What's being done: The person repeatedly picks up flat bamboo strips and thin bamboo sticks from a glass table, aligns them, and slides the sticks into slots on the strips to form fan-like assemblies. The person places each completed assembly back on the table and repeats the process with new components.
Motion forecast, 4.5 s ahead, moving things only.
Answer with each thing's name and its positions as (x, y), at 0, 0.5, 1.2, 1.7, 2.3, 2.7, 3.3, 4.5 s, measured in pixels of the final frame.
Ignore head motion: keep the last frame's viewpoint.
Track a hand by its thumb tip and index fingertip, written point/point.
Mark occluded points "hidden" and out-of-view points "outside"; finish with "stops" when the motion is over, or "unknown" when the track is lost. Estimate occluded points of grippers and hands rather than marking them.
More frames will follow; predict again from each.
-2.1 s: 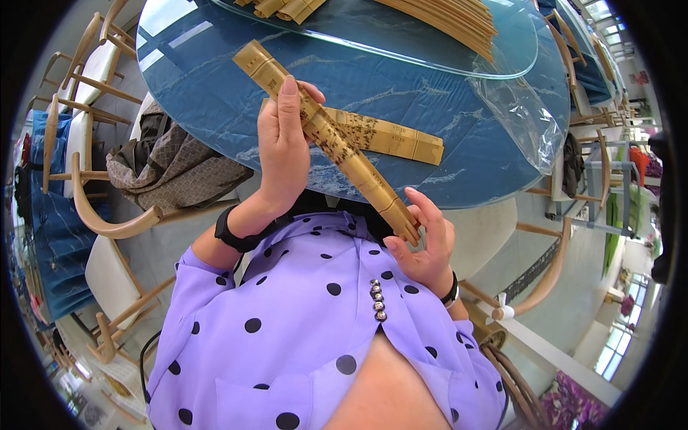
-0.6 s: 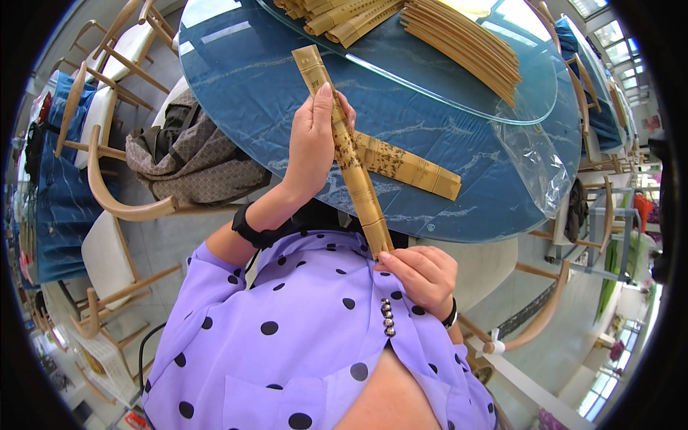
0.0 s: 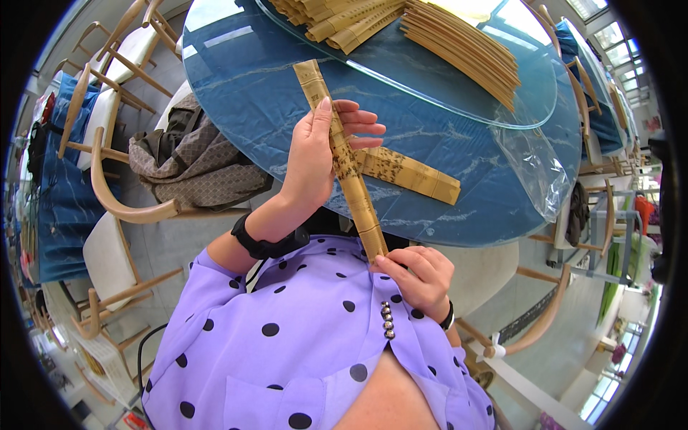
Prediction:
printed tan paper chopstick sleeve: (344, 159) (346, 159) (345, 168) (342, 167) (346, 99) outside outside hidden
left hand: (323, 96)/(356, 107) (329, 91)/(356, 93) (336, 99)/(365, 106) (336, 108)/(362, 116) (359, 78)/(367, 63) outside outside (319, 52)/(318, 12)
right hand: (377, 269)/(379, 257) (376, 266)/(376, 252) (368, 268)/(371, 261) (362, 264)/(352, 250) (382, 243)/(393, 225) (425, 226)/(436, 215) (460, 148)/(466, 144) (461, 84)/(468, 77)

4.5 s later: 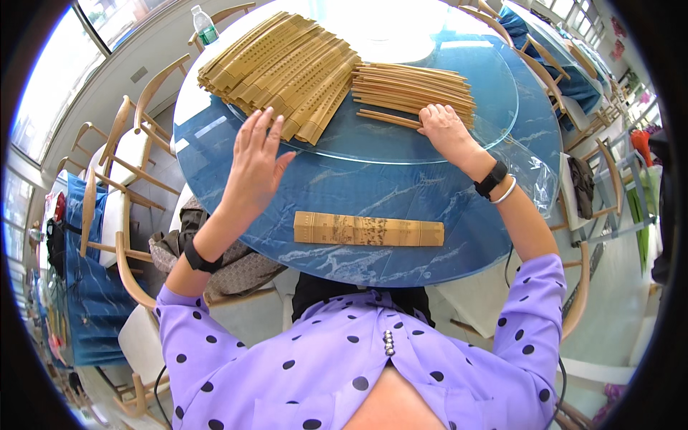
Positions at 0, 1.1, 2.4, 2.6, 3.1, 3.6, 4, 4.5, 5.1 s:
printed tan paper chopstick sleeve: (369, 231) (369, 231) (356, 253) (353, 253) (352, 252) (350, 247) (342, 240) (342, 243) (341, 237)
pair of bamboo chopsticks: (409, 123) (440, 274) (433, 246) (432, 244) (429, 250) (431, 253) (467, 263) (465, 267) (449, 270)
left hand: (289, 151)/(278, 117) (392, 260)/(399, 224) (407, 289)/(411, 251) (406, 291)/(409, 256) (406, 282)/(409, 257) (406, 279)/(406, 255) (396, 270)/(402, 240) (398, 271)/(404, 243) (396, 267)/(399, 237)
right hand: (422, 128)/(426, 120) (440, 281)/(449, 271) (423, 271)/(414, 271) (417, 278)/(411, 274) (414, 271)/(413, 268) (421, 273)/(428, 269) (466, 264)/(481, 258) (459, 270)/(471, 256) (442, 276)/(452, 264)

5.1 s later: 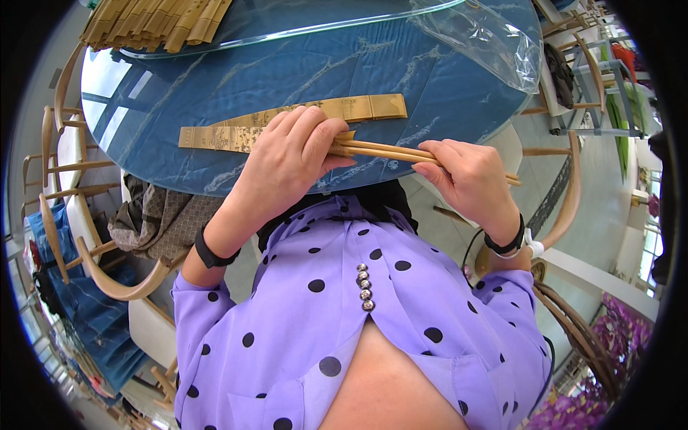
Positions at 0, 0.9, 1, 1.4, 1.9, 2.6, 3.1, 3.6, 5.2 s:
printed tan paper chopstick sleeve: (261, 140) (230, 102) (229, 101) (162, 119) (169, 113) (173, 106) (174, 107) (180, 107) (214, 123)
pair of bamboo chopsticks: (424, 157) (362, 151) (362, 153) (331, 142) (330, 141) (327, 131) (319, 126) (319, 128) (325, 134)
left hand: (349, 163)/(342, 120) (285, 117)/(316, 116) (288, 116)/(318, 118) (193, 123)/(221, 121) (207, 119)/(236, 113) (223, 104)/(255, 85) (231, 106)/(264, 88) (236, 111)/(258, 86) (248, 123)/(278, 104)
right hand: (415, 167)/(426, 148) (361, 169)/(375, 149) (359, 169)/(374, 151) (401, 178)/(407, 156) (424, 165)/(420, 167) (425, 169)/(417, 183) (419, 174)/(412, 183) stops

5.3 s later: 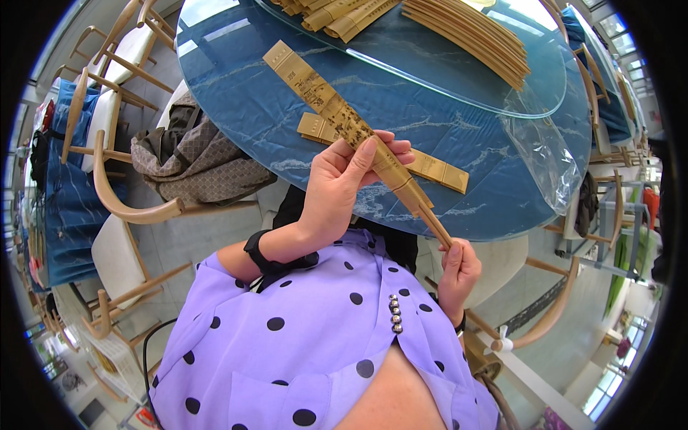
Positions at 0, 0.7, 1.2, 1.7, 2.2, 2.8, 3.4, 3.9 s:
printed tan paper chopstick sleeve: (348, 125) (367, 139) (372, 143) (373, 147) (376, 153) (380, 159) (371, 154) (380, 155)
left hand: (367, 137)/(390, 135) (368, 135)/(386, 130) (368, 136)/(388, 132) (354, 126)/(378, 123) (346, 118)/(372, 118) (347, 123)/(373, 120) (322, 108)/(349, 106) (328, 105)/(357, 102)
right hand: (455, 243)/(442, 247) (455, 242)/(443, 247) (455, 242)/(443, 247) (458, 244)/(444, 248) (455, 245)/(443, 248) (453, 245)/(441, 247) (452, 245)/(445, 258) (459, 248)/(449, 262)

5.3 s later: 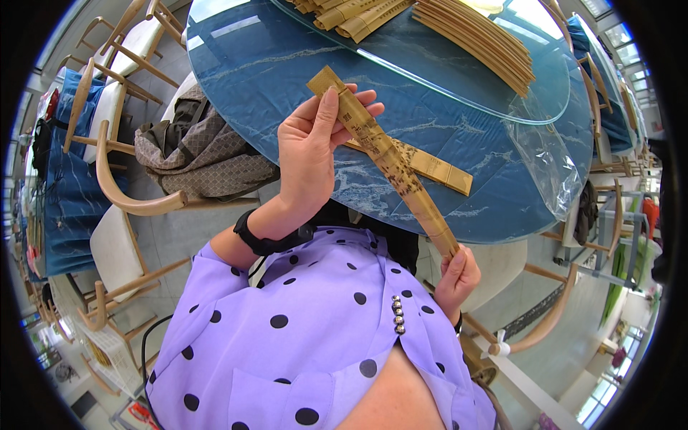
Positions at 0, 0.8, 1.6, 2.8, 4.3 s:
printed tan paper chopstick sleeve: (387, 158) (363, 140) (367, 148) outside hidden
pair of bamboo chopsticks: (398, 174) (366, 153) (368, 155) hidden hidden
left hand: (327, 90)/(354, 88) (347, 84)/(368, 81) (368, 97)/(386, 93) outside (370, 177)/(378, 148)
right hand: (458, 249)/(447, 262) (380, 250)/(394, 238) (367, 247)/(381, 240) (431, 222)/(446, 224) (488, 51)/(488, 49)

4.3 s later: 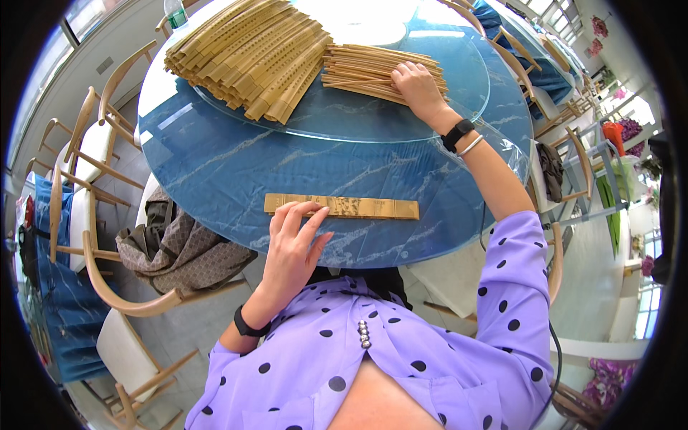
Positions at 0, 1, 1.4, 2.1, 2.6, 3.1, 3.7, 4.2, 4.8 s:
printed tan paper chopstick sleeve: (342, 206) (342, 206) (342, 206) (342, 206) (342, 206) (343, 212) (328, 212) (330, 216) (323, 218)
pair of bamboo chopsticks: hidden (381, 106) (374, 228) (412, 232) (438, 210) (423, 209) (410, 208) (407, 210) (400, 216)
left hand: (328, 236)/(326, 210) (338, 224)/(337, 202) (267, 195)/(308, 153) (340, 203)/(350, 183) (334, 214)/(334, 193) (329, 224)/(330, 199) (385, 250)/(388, 211) (385, 255)/(390, 217) (377, 244)/(386, 220)
right hand: (399, 82)/(398, 80) (395, 107)/(394, 104) (381, 233)/(388, 226) (402, 237)/(411, 231) (427, 210)/(433, 206) (406, 225)/(404, 220) (399, 232)/(394, 231) (395, 243)/(390, 236) (391, 240)/(386, 235)

